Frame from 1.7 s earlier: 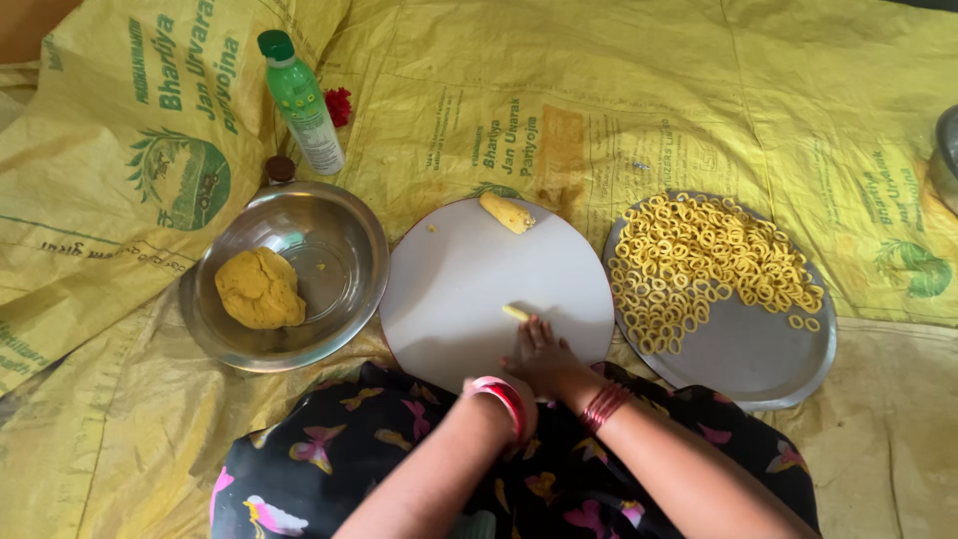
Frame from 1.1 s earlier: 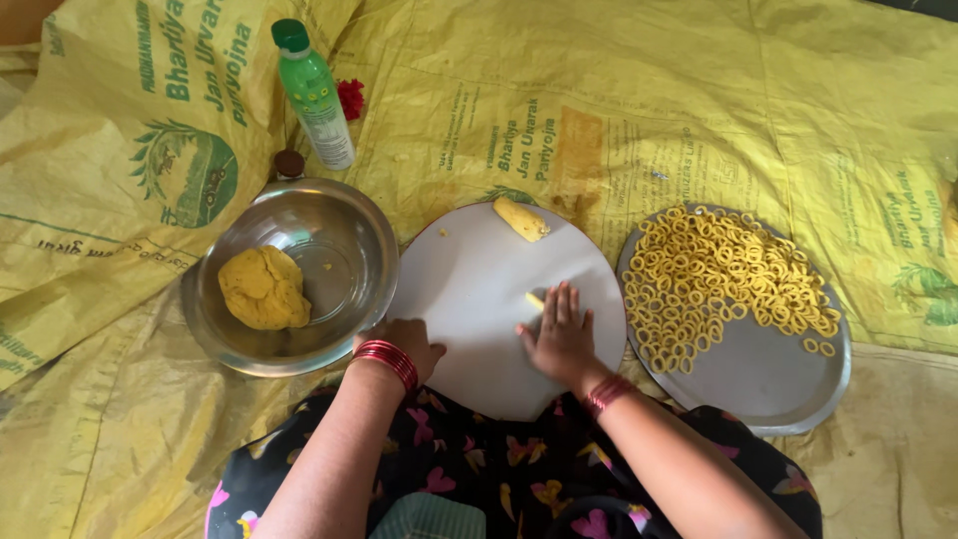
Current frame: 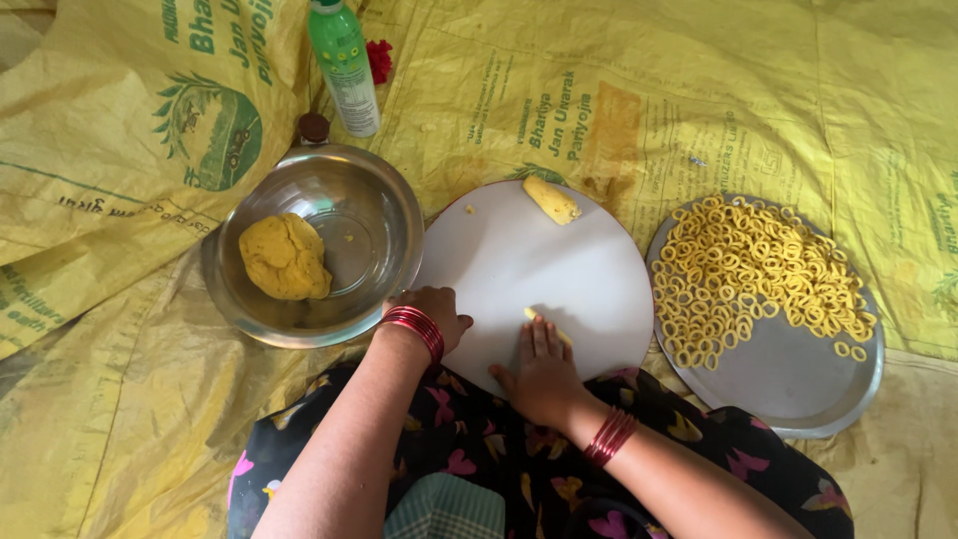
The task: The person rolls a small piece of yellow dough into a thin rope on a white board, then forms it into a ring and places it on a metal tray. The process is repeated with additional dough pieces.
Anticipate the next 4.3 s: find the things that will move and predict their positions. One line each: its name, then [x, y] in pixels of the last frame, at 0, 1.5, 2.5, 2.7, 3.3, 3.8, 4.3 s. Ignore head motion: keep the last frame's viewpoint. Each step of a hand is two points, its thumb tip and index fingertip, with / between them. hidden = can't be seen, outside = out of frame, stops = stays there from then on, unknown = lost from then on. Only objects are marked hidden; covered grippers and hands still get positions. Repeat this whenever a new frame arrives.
thin yellow dough rope: [548, 328] [544, 343] [551, 307] [559, 312] [550, 323] [559, 318] [548, 318]
right hand: [497, 364]/[534, 322] [485, 384]/[518, 334] [511, 329]/[541, 283] [522, 318]/[556, 273] [512, 348]/[546, 299] [526, 326]/[564, 281] [515, 330]/[542, 285]

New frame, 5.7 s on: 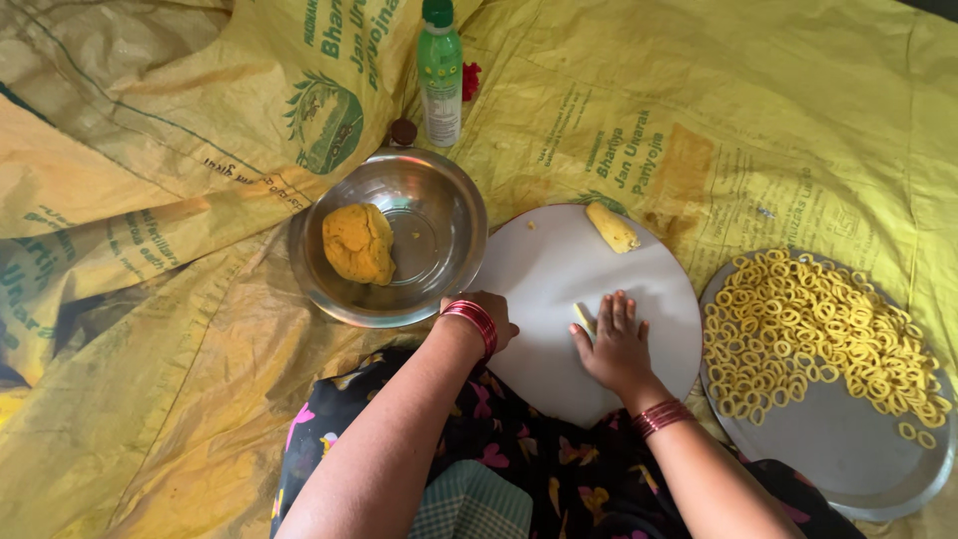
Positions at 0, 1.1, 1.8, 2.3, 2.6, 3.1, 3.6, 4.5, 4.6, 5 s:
thin yellow dough rope: [594, 334] [580, 357] [594, 338] [601, 343] [611, 328] [598, 342] [569, 328] [576, 312] [571, 323] [575, 323]
right hand: [569, 326]/[607, 293] [516, 401]/[558, 357] [537, 362]/[584, 329] [544, 364]/[583, 328] [565, 341]/[603, 303] [553, 356]/[584, 336] [587, 327]/[600, 301] [554, 352]/[593, 314] [541, 374]/[583, 337] [547, 361]/[597, 330]

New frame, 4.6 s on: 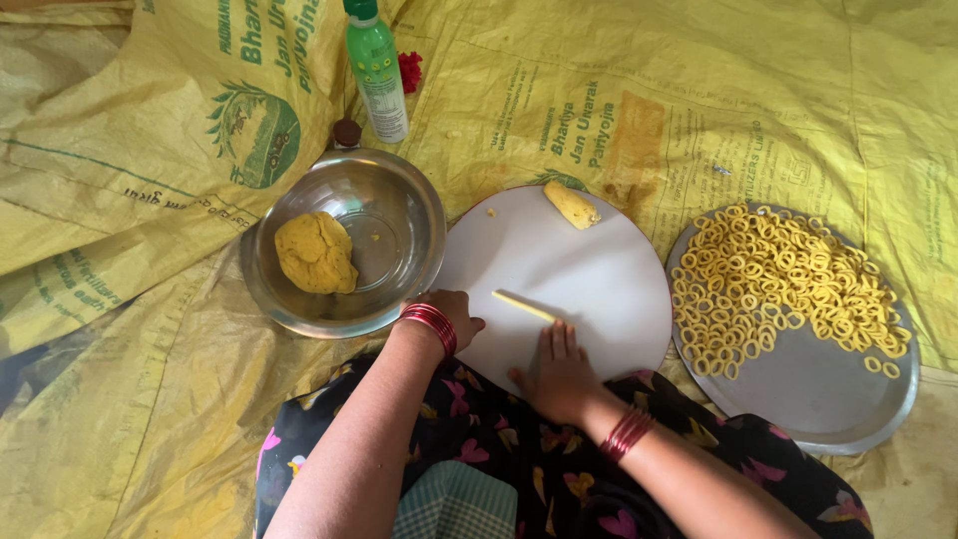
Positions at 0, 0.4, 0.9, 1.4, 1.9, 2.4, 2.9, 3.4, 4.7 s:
thin yellow dough rope: [537, 311] [542, 310] [540, 321] [551, 294] [535, 328] [543, 309] [539, 324] [545, 312] [544, 309]
right hand: [513, 366]/[550, 323] [517, 352]/[564, 315] [511, 379]/[552, 335] [531, 323]/[569, 282] [501, 385]/[536, 337] [521, 354]/[550, 303] [504, 383]/[537, 333] [507, 363]/[541, 315] [520, 370]/[553, 319]

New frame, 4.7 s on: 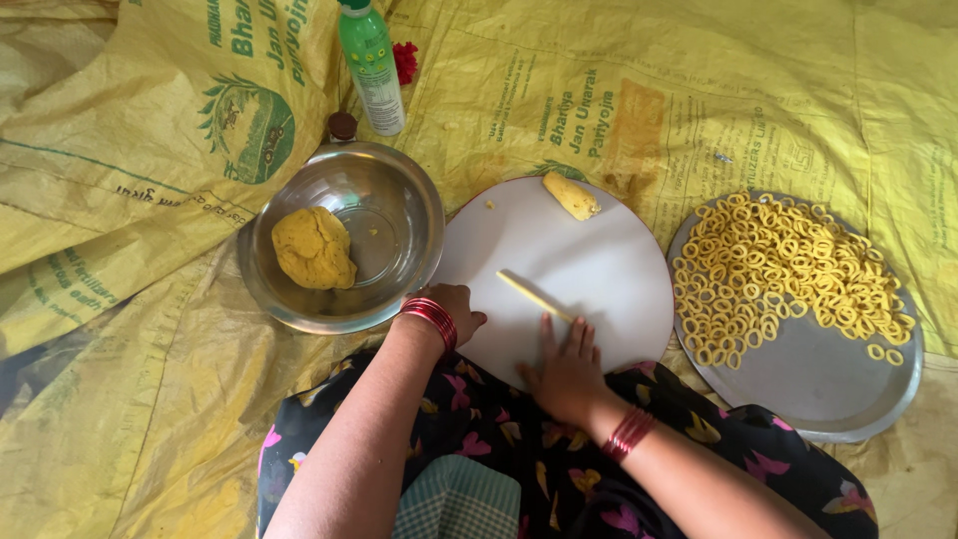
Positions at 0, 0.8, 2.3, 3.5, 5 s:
right hand: [521, 363]/[553, 312] [509, 370]/[539, 320] [524, 330]/[552, 285] [505, 381]/[519, 325] [494, 375]/[501, 319]

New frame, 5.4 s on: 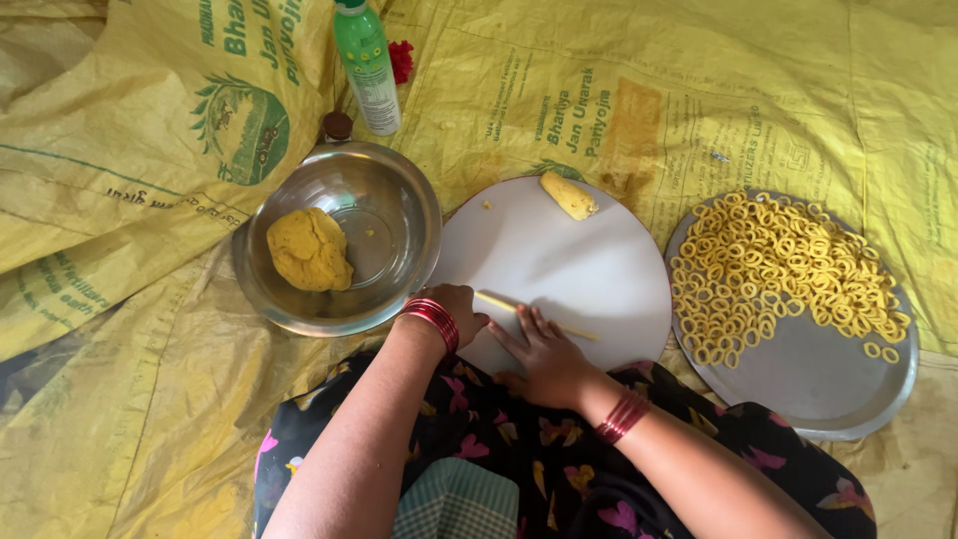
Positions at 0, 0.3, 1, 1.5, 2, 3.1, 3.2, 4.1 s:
thin yellow dough rope: [537, 317] [537, 325] [560, 320] [560, 295] [558, 297] [554, 317] [554, 306] [556, 324]
right hand: [501, 371]/[500, 316] [573, 353]/[590, 339] [532, 377]/[551, 319] [506, 343]/[521, 287] [504, 349]/[515, 290] [489, 376]/[497, 312] [491, 357]/[500, 296] [489, 378]/[491, 323]

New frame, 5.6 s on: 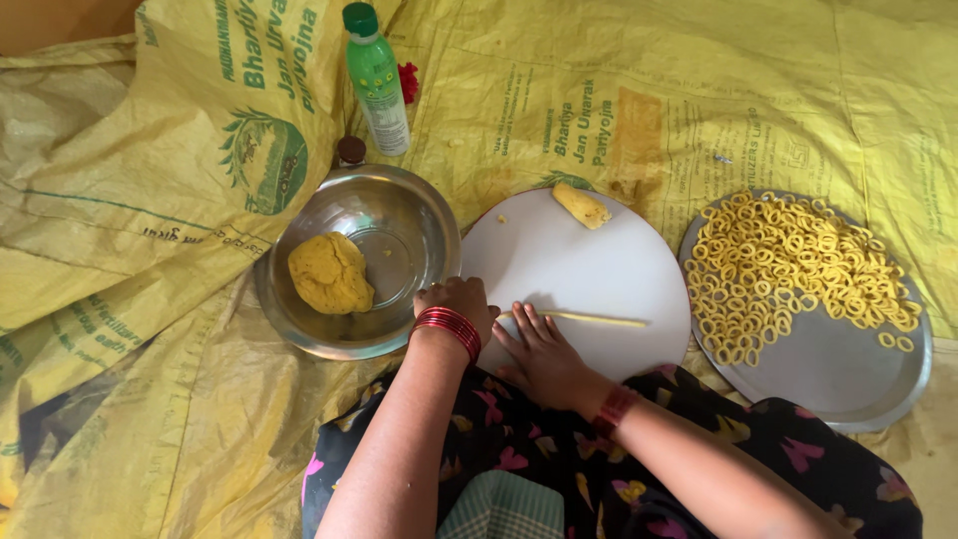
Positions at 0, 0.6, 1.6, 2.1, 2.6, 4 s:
thin yellow dough rope: [572, 316] [566, 296] [564, 300] [569, 312] [566, 317] [561, 292]
right hand: [500, 371]/[499, 323] [482, 338]/[488, 299] [493, 357]/[493, 311] [495, 372]/[499, 328] [503, 387]/[495, 339] [501, 323]/[506, 279]

